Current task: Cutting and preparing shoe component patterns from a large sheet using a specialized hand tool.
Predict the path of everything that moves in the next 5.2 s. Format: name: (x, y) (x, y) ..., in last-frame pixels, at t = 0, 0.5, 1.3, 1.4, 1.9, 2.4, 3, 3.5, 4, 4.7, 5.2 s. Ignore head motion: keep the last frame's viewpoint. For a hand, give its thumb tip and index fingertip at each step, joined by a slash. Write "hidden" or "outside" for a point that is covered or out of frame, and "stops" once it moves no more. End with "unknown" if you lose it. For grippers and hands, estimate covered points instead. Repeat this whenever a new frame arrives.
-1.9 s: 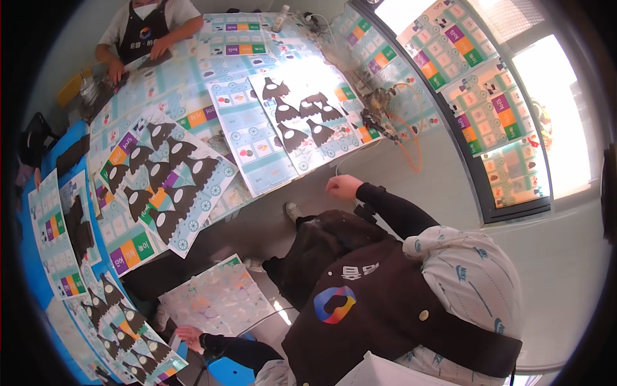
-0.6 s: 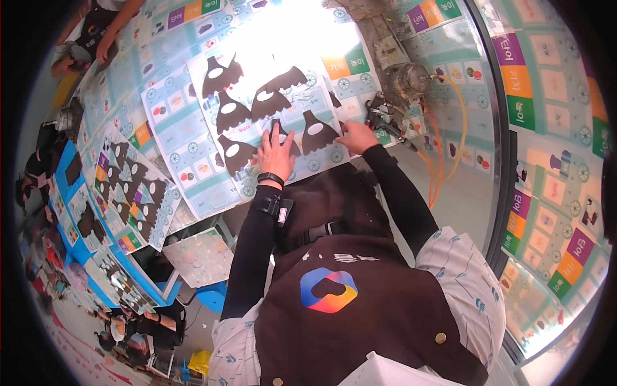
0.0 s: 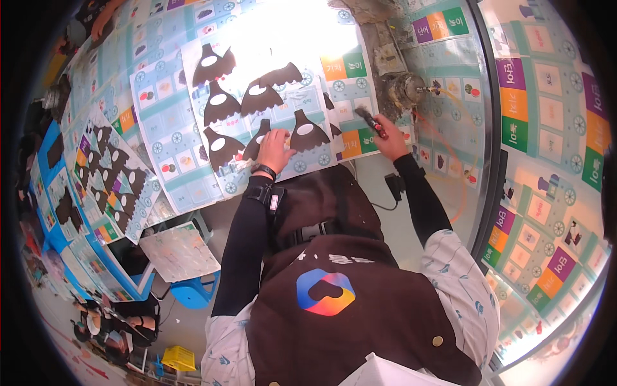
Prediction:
black and red spray gun with hose: (371, 122) (326, 129) (330, 137) (330, 137) (333, 133) (327, 138) (332, 130) (329, 134) (339, 137) (271, 139) (274, 144)
left hand: (293, 150)/(289, 134) (294, 151)/(289, 141) (294, 151)/(289, 140) (294, 151)/(289, 140) (294, 151)/(288, 141) (294, 151)/(288, 141) (293, 151)/(288, 140) (288, 144)/(272, 118) (255, 152)/(241, 140) (256, 158)/(246, 155) (258, 157)/(247, 154)
right hand: (371, 138)/(369, 121) (332, 146)/(324, 134) (338, 149)/(331, 142) (338, 149)/(332, 142) (342, 147)/(339, 140) (334, 153)/(331, 147) (338, 144)/(331, 136) (336, 146)/(331, 140) (344, 154)/(335, 145) (281, 151)/(281, 144) (285, 154)/(283, 146)

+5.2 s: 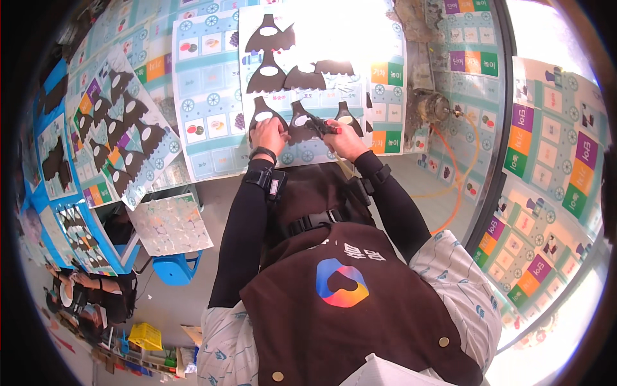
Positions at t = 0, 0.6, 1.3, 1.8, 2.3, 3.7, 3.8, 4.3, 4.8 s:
black and red spray gun with hose: (321, 127) (329, 122) (323, 122) (321, 118) (323, 129) (286, 118) (288, 123) stops
right hand: (324, 138)/(322, 131) (333, 135)/(330, 127) (328, 134)/(324, 127) (325, 130)/(322, 124) (326, 144)/(321, 139) (292, 131)/(290, 125) stops

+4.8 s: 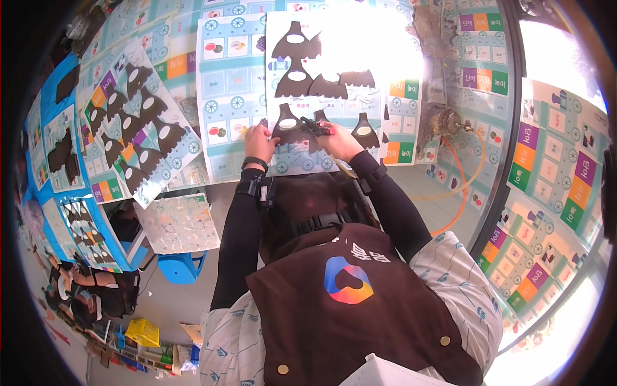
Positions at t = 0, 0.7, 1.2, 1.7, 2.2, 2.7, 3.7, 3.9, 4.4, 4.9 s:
black and red spray gun with hose: (314, 128) (312, 119) (324, 124) (333, 93) (312, 77) (309, 82) (308, 82) (314, 82) (313, 79) (314, 84)
left hand: (277, 139)/(267, 135) (278, 140)/(268, 136) (278, 127)/(268, 124) (290, 96)/(276, 92) (281, 99)/(267, 101) stops
right hand: (318, 141)/(316, 135) (315, 131)/(314, 126) (325, 141)/(321, 136) (332, 106)/(327, 99) (309, 86)/(307, 83) (312, 89)/(310, 88) (309, 91)/(308, 93) (314, 91)/(313, 92) (313, 93)/(311, 89) (315, 93)/(315, 93)

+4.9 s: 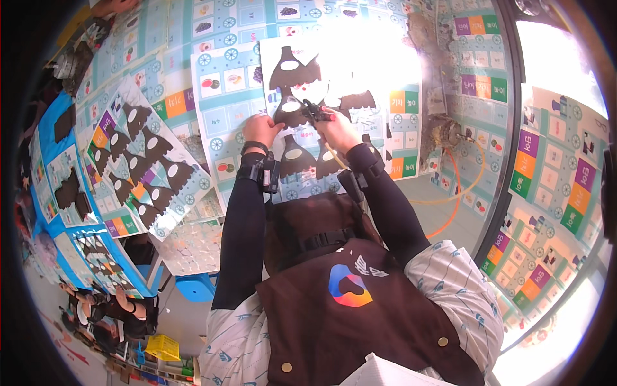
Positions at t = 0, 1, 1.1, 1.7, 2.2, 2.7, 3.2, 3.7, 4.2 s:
black and red spray gun with hose: (315, 113) (351, 112) (348, 111) (341, 109) (346, 109) (346, 110) (351, 110) (343, 107) (370, 107)
left hand: (283, 126)/(270, 128) (309, 126)/(292, 125) stops
right hand: (317, 123)/(317, 121) (354, 121)/(348, 121) (351, 120)/(345, 119) (343, 119)/(341, 119) (349, 119)/(347, 118) (350, 125)/(351, 125) (354, 121)/(352, 123) (346, 119)/(345, 117) (373, 124)/(368, 126)

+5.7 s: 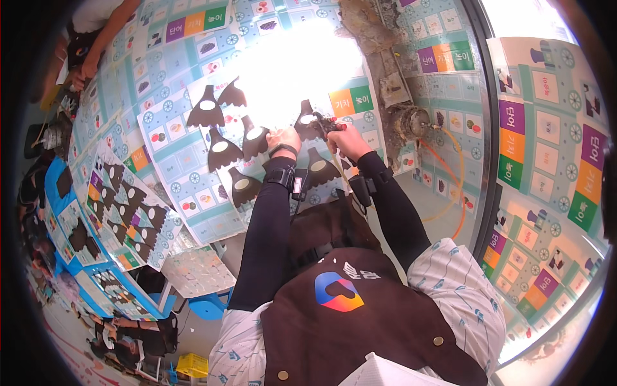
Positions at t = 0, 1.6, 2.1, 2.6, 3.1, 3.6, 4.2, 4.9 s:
black and red spray gun with hose: (325, 126) (327, 125) (335, 118) (335, 120) (348, 82) (311, 65) (303, 66) (305, 63)
left hand: (298, 136)/(289, 134) (297, 135)/(290, 134) (296, 135)/(289, 134) (297, 135)/(291, 135) (284, 95)/(273, 88) (282, 97)/(259, 86) stops
right hand: (331, 136)/(331, 140) (333, 136)/(334, 141) (339, 130)/(339, 133) (339, 131)/(338, 134) (351, 98)/(343, 94) (316, 74)/(315, 85) (310, 71)/(317, 79) (309, 64)/(311, 72)

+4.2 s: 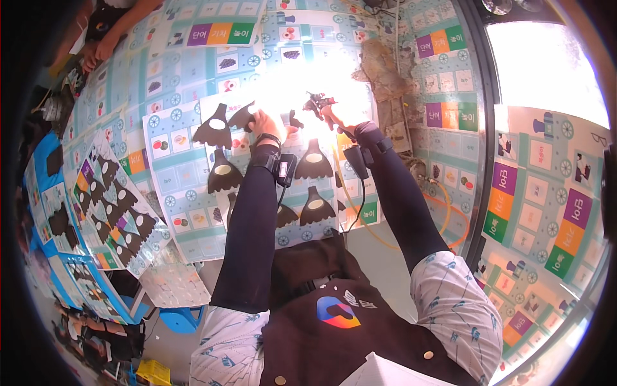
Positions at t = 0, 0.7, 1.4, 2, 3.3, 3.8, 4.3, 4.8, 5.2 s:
black and red spray gun with hose: (319, 104) (322, 102) (322, 98) (322, 99) (322, 121) (283, 106) stops
left hand: (293, 130)/(268, 107) (293, 130)/(270, 109) (293, 129)/(270, 109) (293, 129)/(270, 107) (253, 131)/(243, 123) (255, 131)/(243, 130) stops
right hand: (325, 111)/(330, 120) (325, 104)/(326, 113) (330, 107)/(325, 109) (325, 112)/(321, 113) (323, 135)/(316, 136) (283, 116)/(278, 118) (288, 121)/(278, 117) (291, 115)/(282, 112) (286, 121)/(279, 119)

